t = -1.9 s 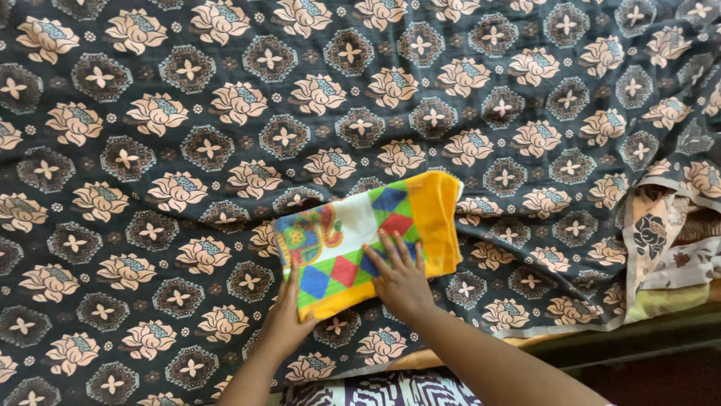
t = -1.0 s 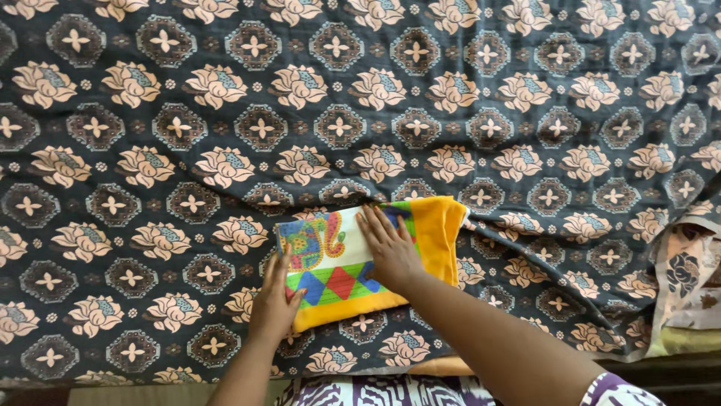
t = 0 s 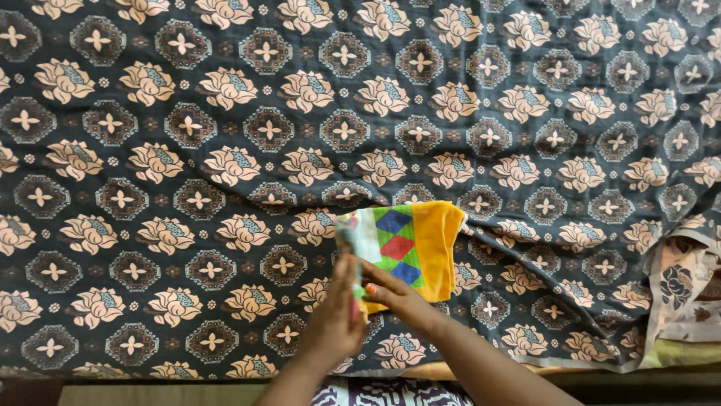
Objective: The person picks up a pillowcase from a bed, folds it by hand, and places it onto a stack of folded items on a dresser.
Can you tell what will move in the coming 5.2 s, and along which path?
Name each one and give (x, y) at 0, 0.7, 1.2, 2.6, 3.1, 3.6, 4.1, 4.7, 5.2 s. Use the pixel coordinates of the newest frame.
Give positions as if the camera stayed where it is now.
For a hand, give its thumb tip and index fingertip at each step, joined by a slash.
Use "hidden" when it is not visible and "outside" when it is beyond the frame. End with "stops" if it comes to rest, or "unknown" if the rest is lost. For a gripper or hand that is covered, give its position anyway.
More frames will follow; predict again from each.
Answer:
colorful patterned pillowcase with yellow border: (394, 254) (413, 256) (410, 252) outside hidden hidden hidden hidden hidden
left hand: (359, 312)/(350, 255) (405, 282)/(407, 239) (408, 276)/(383, 231) outside unknown
right hand: (371, 287)/(361, 261) (440, 266)/(438, 237) (445, 258)/(461, 248) outside unknown

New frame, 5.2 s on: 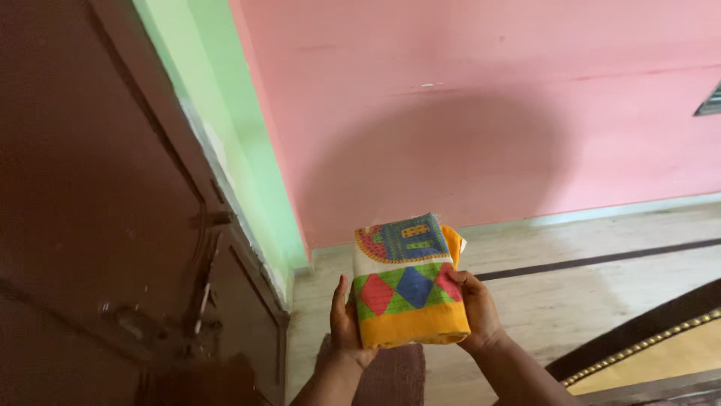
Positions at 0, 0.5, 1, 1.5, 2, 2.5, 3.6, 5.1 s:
colorful patterned pillowcase with yellow border: (408, 282) (409, 213) (549, 222) outside outside outside outside outside
left hand: (341, 278)/(381, 271) (360, 198)/(395, 200) (499, 207)/(531, 209) outside outside outside outside outside
right hand: (450, 272)/(428, 267) (446, 209)/(428, 205) (587, 216)/(560, 213) outside outside outside outside outside

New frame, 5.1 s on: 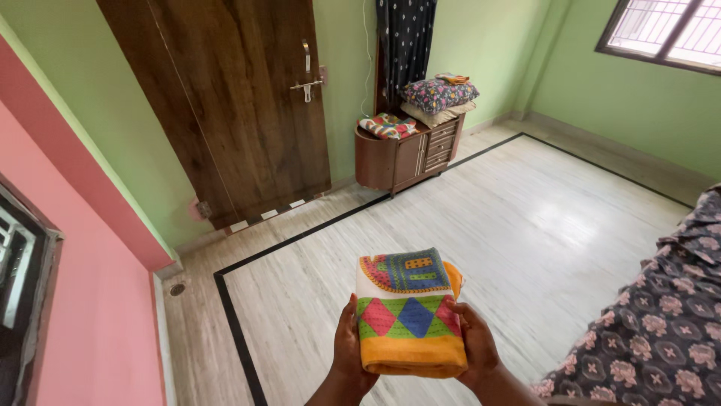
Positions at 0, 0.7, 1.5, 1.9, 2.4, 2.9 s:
colorful patterned pillowcase with yellow border: (409, 312) (388, 200) (422, 145) (434, 123) (440, 98) (465, 89)
left hand: (352, 295)/(385, 289) (349, 186)/(375, 189) (395, 131)/(412, 136) (410, 112)/(425, 116) (421, 87)/(434, 92) (448, 76)/(460, 82)
right hand: (450, 302)/(426, 296) (417, 196)/(402, 195) (444, 143)/(434, 144) (454, 120)/(445, 122) (458, 98)/(451, 99) (481, 88)/(474, 90)

